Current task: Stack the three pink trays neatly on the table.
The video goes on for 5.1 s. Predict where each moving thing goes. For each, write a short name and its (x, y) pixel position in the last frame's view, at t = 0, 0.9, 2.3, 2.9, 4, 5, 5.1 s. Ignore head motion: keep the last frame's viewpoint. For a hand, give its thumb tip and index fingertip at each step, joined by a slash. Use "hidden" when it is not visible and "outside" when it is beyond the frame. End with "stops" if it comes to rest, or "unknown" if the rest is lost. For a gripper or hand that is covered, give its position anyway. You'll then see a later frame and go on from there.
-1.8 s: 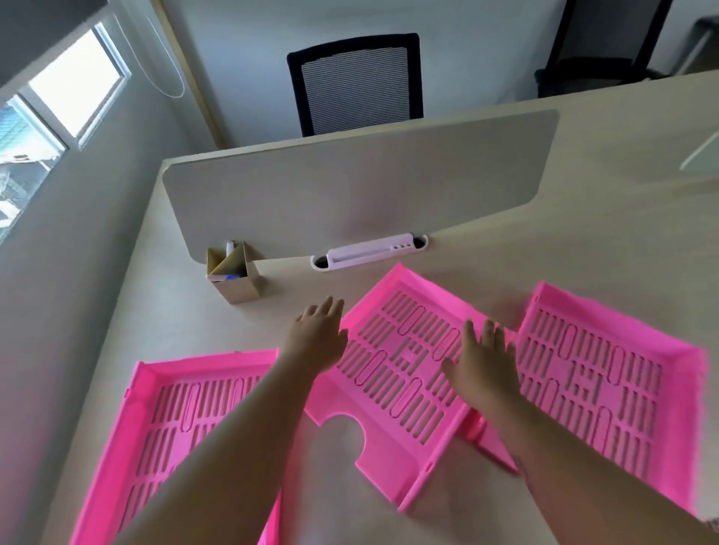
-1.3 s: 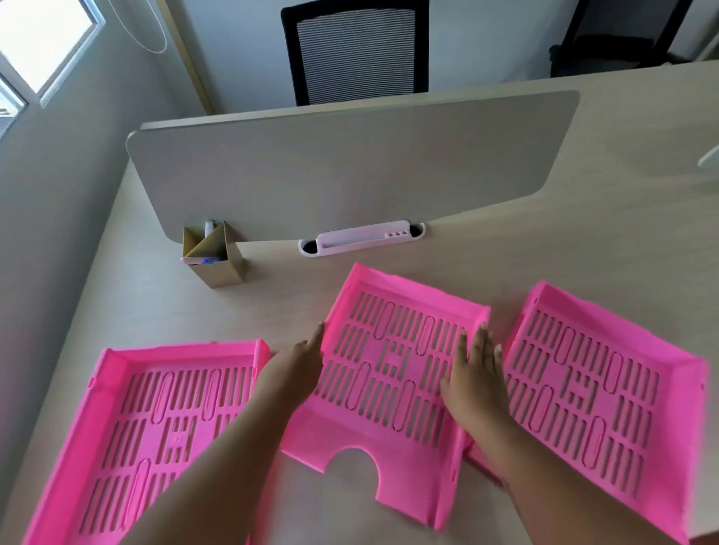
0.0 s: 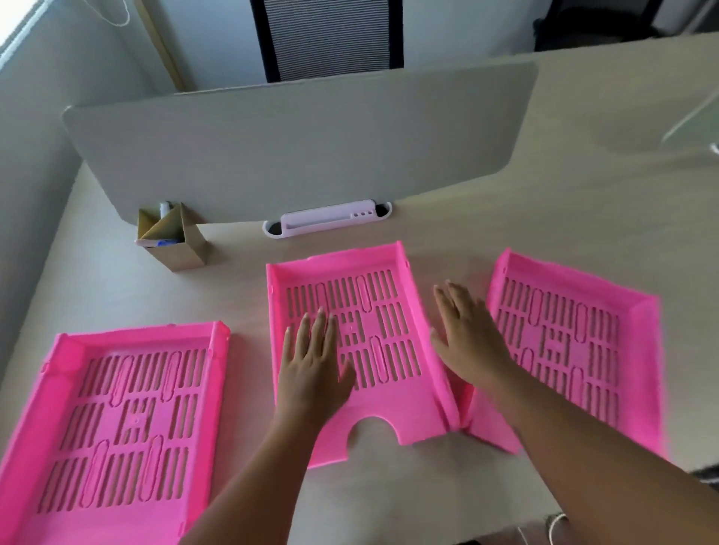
pink plastic letter tray: (354, 343) (371, 400) stops
pink plastic letter tray: (562, 354) (615, 361) (353, 338) (352, 337) (374, 412) stops
pink plastic letter tray: (126, 433) (126, 433) (126, 433) (126, 433) (157, 422) (237, 284) (288, 276)
left hand: (347, 363)/(326, 316) (498, 335)/(494, 306) (268, 347)/(298, 369) (270, 351)/(286, 381) outside (40, 362)/(55, 374) (123, 347)/(136, 357)
right hand: (433, 326)/(442, 282) (663, 358)/(660, 328) (418, 301)/(431, 272) (428, 330)/(440, 292) (192, 405)/(203, 394) (306, 268)/(320, 240) (366, 259)/(373, 237)

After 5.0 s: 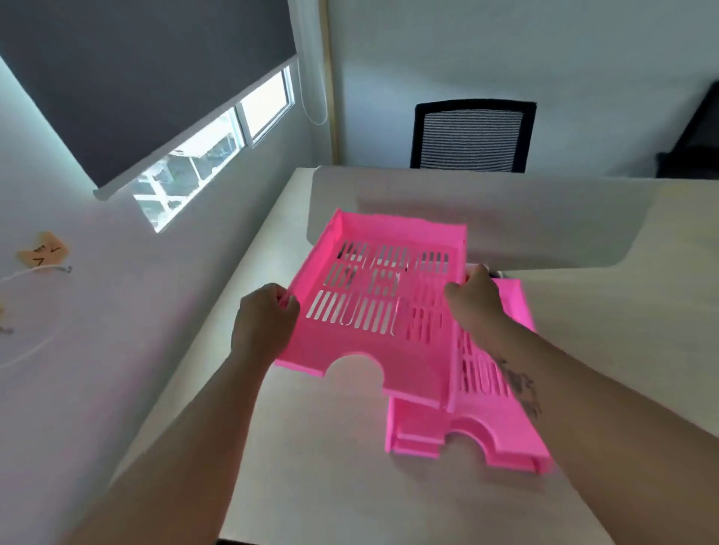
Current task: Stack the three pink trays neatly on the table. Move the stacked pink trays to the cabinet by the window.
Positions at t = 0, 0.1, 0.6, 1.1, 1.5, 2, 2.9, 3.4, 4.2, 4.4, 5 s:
pink plastic letter tray: (461, 433) (461, 433) (461, 433) (461, 433) (461, 433) (461, 433) (456, 395) (425, 374) hidden hidden hidden
pink plastic letter tray: (477, 376) (477, 376) (477, 376) (477, 376) (477, 376) (477, 376) (463, 366) (437, 357) hidden hidden hidden
pink plastic letter tray: (380, 298) (425, 301) (479, 343) (477, 338) (479, 340) (476, 339) (468, 299) (408, 283) hidden hidden hidden
left hand: (286, 298)/(289, 308) (331, 303)/(333, 313) (395, 357)/(400, 367) (402, 357)/(412, 376) (405, 362)/(416, 382) (413, 396)/(410, 385) (385, 325)/(401, 338) (336, 366)/(349, 361) unknown
right hand: (453, 287)/(463, 273) (500, 291)/(505, 280) (553, 333)/(544, 322) (545, 337)/(546, 320) (556, 350)/(539, 359) (551, 401)/(545, 387) (549, 349)/(524, 350) (516, 296)/(476, 302) unknown

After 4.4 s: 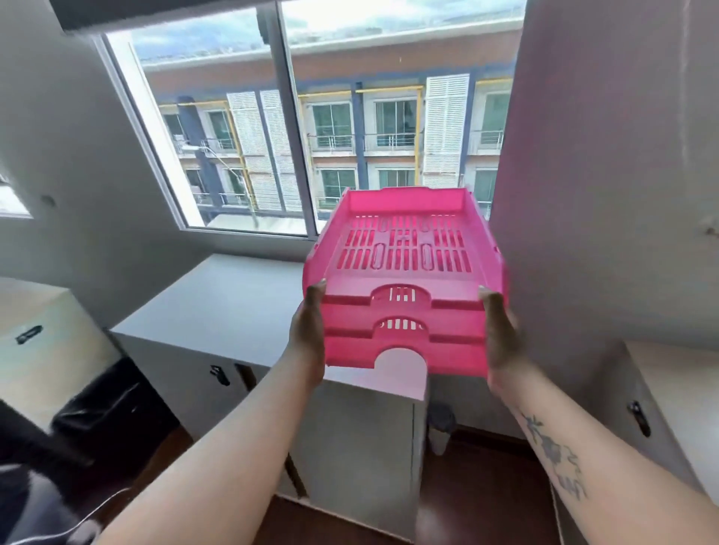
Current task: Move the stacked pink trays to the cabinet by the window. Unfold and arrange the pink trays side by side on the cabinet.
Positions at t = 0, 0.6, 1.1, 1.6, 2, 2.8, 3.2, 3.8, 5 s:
pink plastic letter tray: (404, 342) (292, 309) (280, 325) (279, 334) (273, 335) stops
pink plastic letter tray: (404, 315) (255, 271) (234, 282) (224, 284) (210, 264) (210, 264) (210, 264) (210, 264) (252, 253)
pink plastic letter tray: (404, 245) (280, 227) (268, 248) (265, 255) (264, 255) (175, 244) (174, 284) (175, 296) (176, 298)
left hand: (322, 281)/(345, 286) (218, 251)/(243, 261) (215, 272)/(236, 279) (214, 283)/(232, 287) (226, 243)/(230, 251) (117, 253)/(122, 242) (111, 292)/(125, 281) (140, 263)/(139, 258) (238, 263)/(230, 263)
right hand: (487, 282)/(459, 291) (321, 255)/(321, 259) (293, 275)/(295, 278) (278, 283)/(304, 296) (309, 254)/(339, 246) (215, 245)/(216, 242) (210, 284)/(208, 280) (210, 258)/(225, 252) (331, 279)/(332, 277)

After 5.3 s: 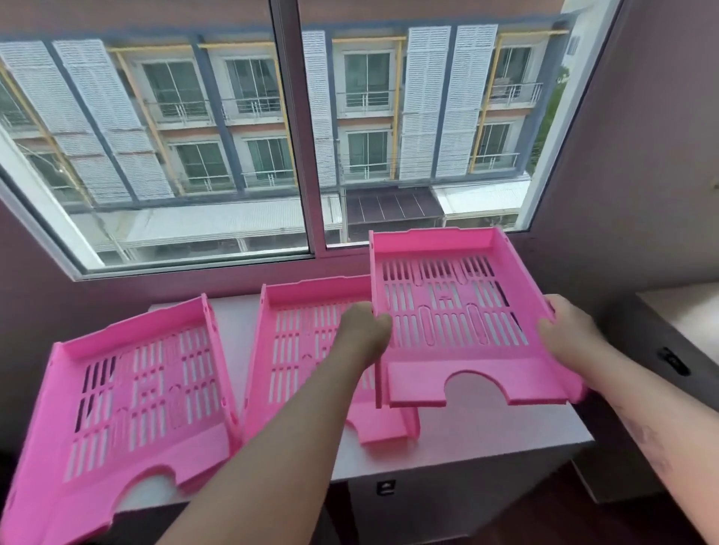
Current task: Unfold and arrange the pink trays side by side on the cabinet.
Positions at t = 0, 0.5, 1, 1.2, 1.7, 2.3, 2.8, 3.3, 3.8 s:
pink plastic letter tray: (320, 357) (320, 357) (320, 357) (323, 362) (316, 346) (324, 340) stops
pink plastic letter tray: (455, 315) (485, 342) (482, 350) (478, 348) (454, 326) stops
pink plastic letter tray: (135, 405) (135, 405) (135, 405) (135, 405) (135, 405) (135, 405) (129, 399) (169, 368) (184, 358)
left hand: (378, 318)/(377, 327) (411, 344)/(400, 327) (436, 385)/(392, 353) (435, 402)/(395, 365) (419, 371)/(383, 347) (389, 360)/(361, 346) (256, 376)/(209, 363) (260, 391)/(225, 365) (256, 386)/(236, 356)
right hand: (546, 320)/(532, 308) (568, 352)/(550, 338) (490, 434)/(475, 380) (482, 437)/(467, 378) (459, 391)/(451, 344) (407, 348)/(425, 322) (395, 367)/(399, 326) stops

